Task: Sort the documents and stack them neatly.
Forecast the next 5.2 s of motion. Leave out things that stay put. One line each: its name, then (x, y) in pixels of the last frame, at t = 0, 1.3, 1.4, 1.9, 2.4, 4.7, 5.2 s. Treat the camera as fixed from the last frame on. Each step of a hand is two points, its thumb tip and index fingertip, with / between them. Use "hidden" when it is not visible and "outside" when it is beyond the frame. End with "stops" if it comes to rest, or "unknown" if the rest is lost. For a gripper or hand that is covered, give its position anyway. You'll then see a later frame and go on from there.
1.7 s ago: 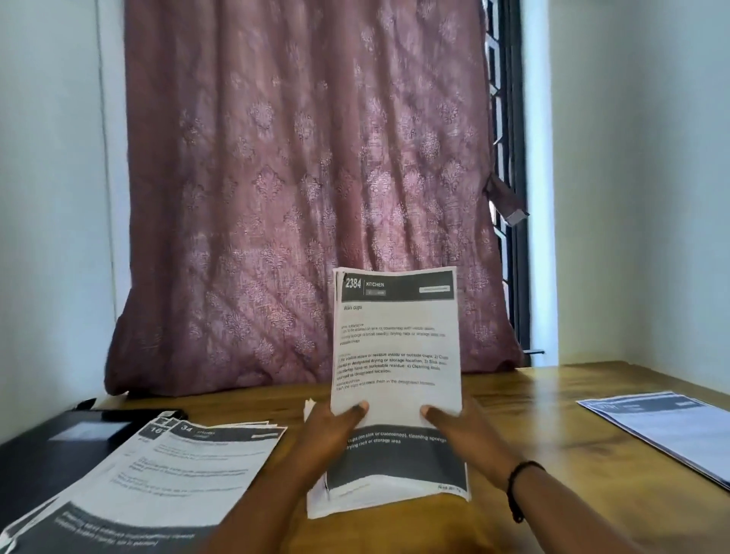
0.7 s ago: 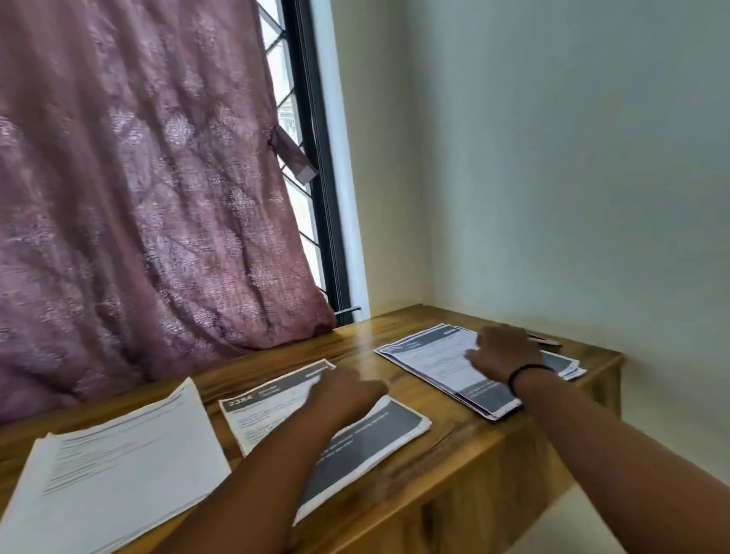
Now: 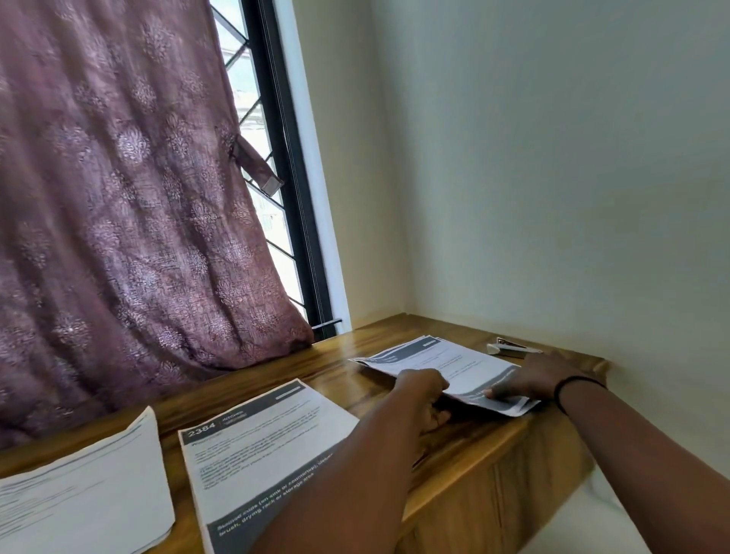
paper stack with sheets 3104, 3414, 3791: (454, 371) outside outside outside outside outside outside
left hand: (446, 387)/(430, 383) outside outside outside outside outside unknown
right hand: (474, 389)/(513, 374) outside/(29, 411) outside/(14, 437) (71, 436)/(58, 441) (73, 432)/(85, 437) (75, 459)/(90, 466) (58, 527)/(93, 472)

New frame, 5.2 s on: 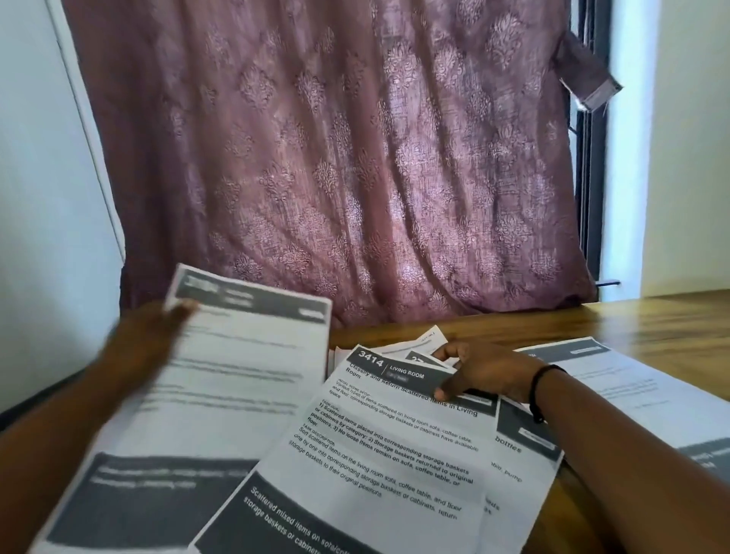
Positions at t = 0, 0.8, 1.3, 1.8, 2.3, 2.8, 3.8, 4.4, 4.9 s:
paper stack with sheets 3104, 3414, 3791: (371, 468) (362, 465) (386, 459) (406, 358) (422, 359) (473, 322) outside (635, 362) (635, 362)
paper stack headed 34: (141, 438) (141, 438) (141, 438) (141, 438) (141, 438) (141, 438) (141, 438) (141, 438) (105, 509)
right hand: (434, 411)/(427, 372) (438, 373)/(426, 365) (434, 341)/(416, 330) (451, 296)/(450, 288) (491, 299)/(494, 262) (519, 320)/(523, 311) outside (706, 329)/(712, 287) (217, 449)/(240, 434)

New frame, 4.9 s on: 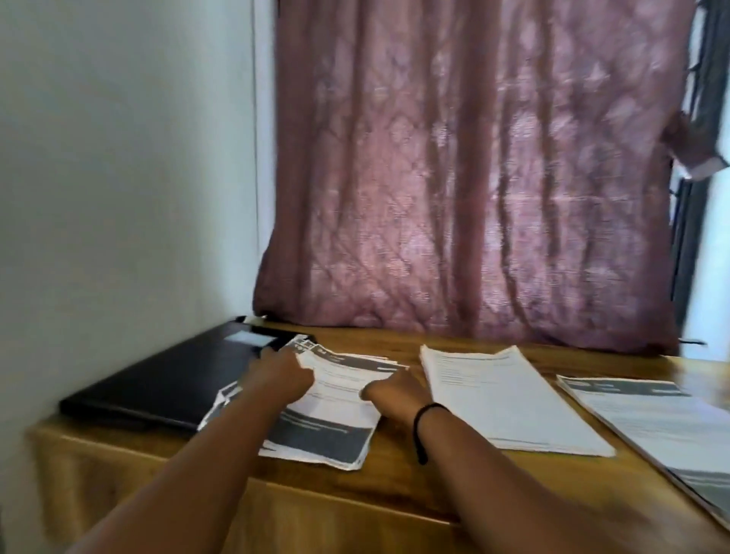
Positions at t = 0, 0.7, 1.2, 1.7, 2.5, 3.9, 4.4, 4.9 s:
paper stack headed 34: (319, 400) (314, 399) (395, 252) (377, 316) (474, 386) (473, 394) (474, 404) (474, 397)
left hand: (313, 369)/(300, 358) (272, 395)/(297, 370) (357, 286)/(360, 267) (329, 288)/(328, 290) (438, 373)/(443, 364) (445, 380)/(454, 367) (436, 381)/(453, 375) (441, 381)/(443, 366)
right hand: (363, 390)/(371, 387) (365, 391)/(367, 388) (437, 269)/(446, 253) (408, 322)/(413, 311) (511, 363)/(522, 372) (512, 378)/(510, 380) (485, 346)/(492, 338) (510, 367)/(514, 361)

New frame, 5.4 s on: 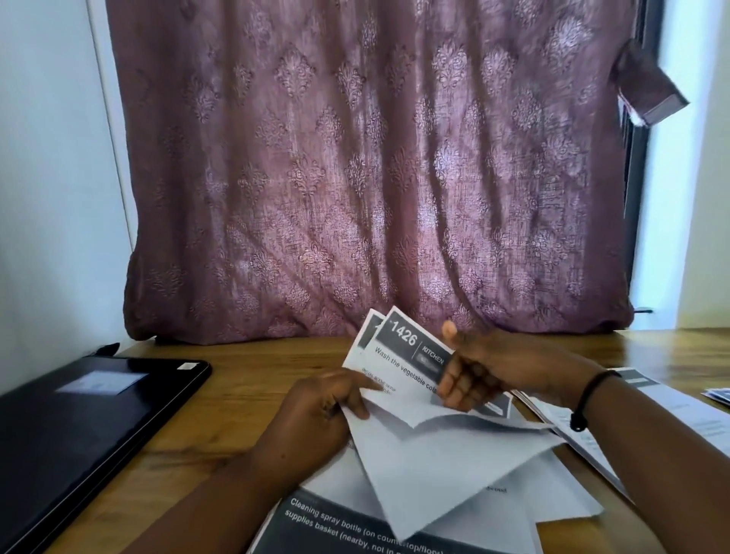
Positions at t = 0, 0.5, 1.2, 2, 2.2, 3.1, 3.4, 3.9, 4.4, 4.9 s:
paper stack headed 34: (405, 457) (411, 455) (408, 452) (399, 451) (400, 453) (408, 453) (408, 447) (406, 469) (410, 466) (407, 488)
left hand: (347, 414)/(365, 413) (351, 416)/(348, 412) (348, 413)/(345, 407) (342, 409)/(339, 405) (337, 406)/(338, 406) (357, 418)/(352, 402) (362, 426)/(353, 406) (351, 435)/(360, 428) (360, 444)/(353, 416) (351, 432)/(354, 417)
right hand: (440, 327)/(438, 394) (434, 363)/(437, 344) (421, 366)/(429, 342) (427, 387)/(434, 375) (421, 370)/(422, 358) (447, 372)/(440, 370) (452, 343)/(478, 345) (460, 383)/(451, 373) (594, 267)/(601, 275) (632, 256)/(623, 246)

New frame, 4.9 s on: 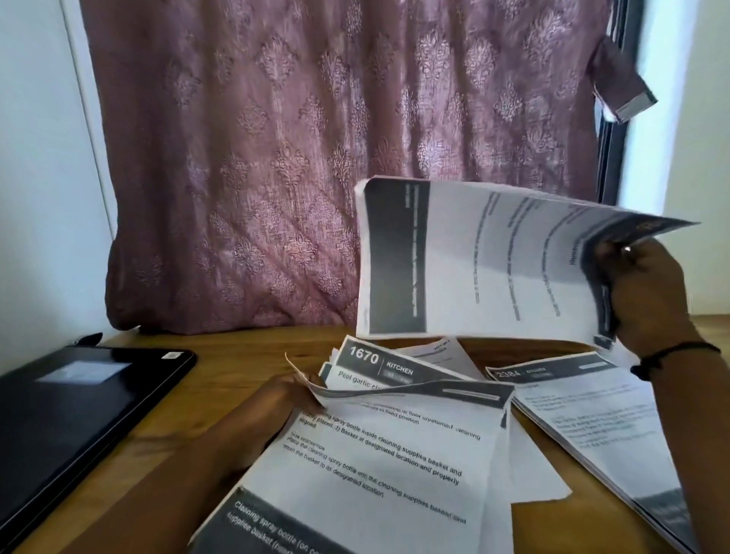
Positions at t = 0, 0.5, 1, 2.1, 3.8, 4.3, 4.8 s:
paper stack headed 34: (382, 468) (361, 473) (352, 474) (385, 474) (367, 476) (373, 472) (378, 461)
left hand: (330, 417)/(333, 403) (331, 436)/(333, 409) (328, 418)/(339, 402) (337, 426)/(355, 407) (327, 415)/(339, 412) (319, 412)/(323, 423) (330, 405)/(337, 379)
right hand: (597, 249)/(589, 240) (576, 300)/(576, 302) (581, 357)/(559, 347) (427, 456)/(412, 445) unknown

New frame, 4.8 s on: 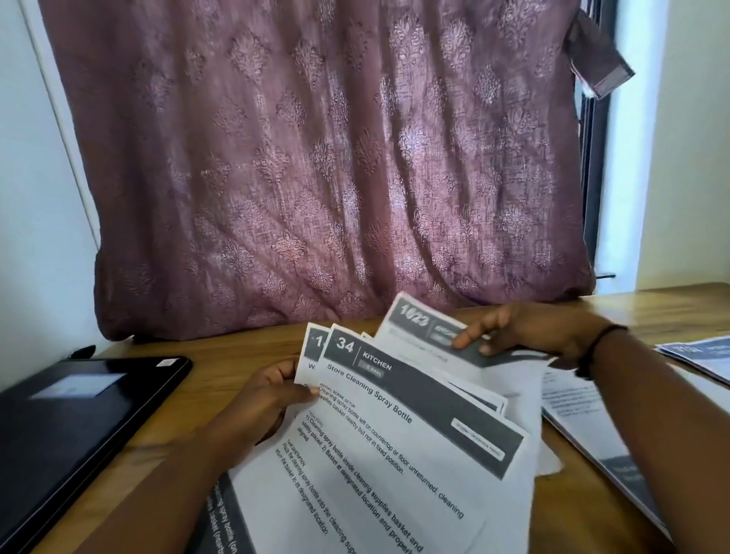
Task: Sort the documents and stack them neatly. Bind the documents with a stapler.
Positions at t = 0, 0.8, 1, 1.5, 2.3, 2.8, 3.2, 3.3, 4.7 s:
paper stack headed 34: (376, 451) (347, 449) (349, 357) (353, 358) (328, 332) (190, 456) (192, 479) (201, 484) hidden
left hand: (325, 400)/(331, 374) (308, 355)/(304, 358) (257, 287)/(262, 276) (256, 324)/(261, 311) (312, 421)/(316, 409) (114, 506)/(127, 484) (134, 525)/(93, 477) (169, 479)/(114, 418) outside
right hand: (481, 355)/(457, 349) (455, 428)/(494, 407) (418, 345)/(414, 327) (409, 382)/(416, 390) (396, 443)/(404, 429) (238, 482)/(265, 431) (242, 495)/(280, 481) (246, 478)/(299, 460) outside

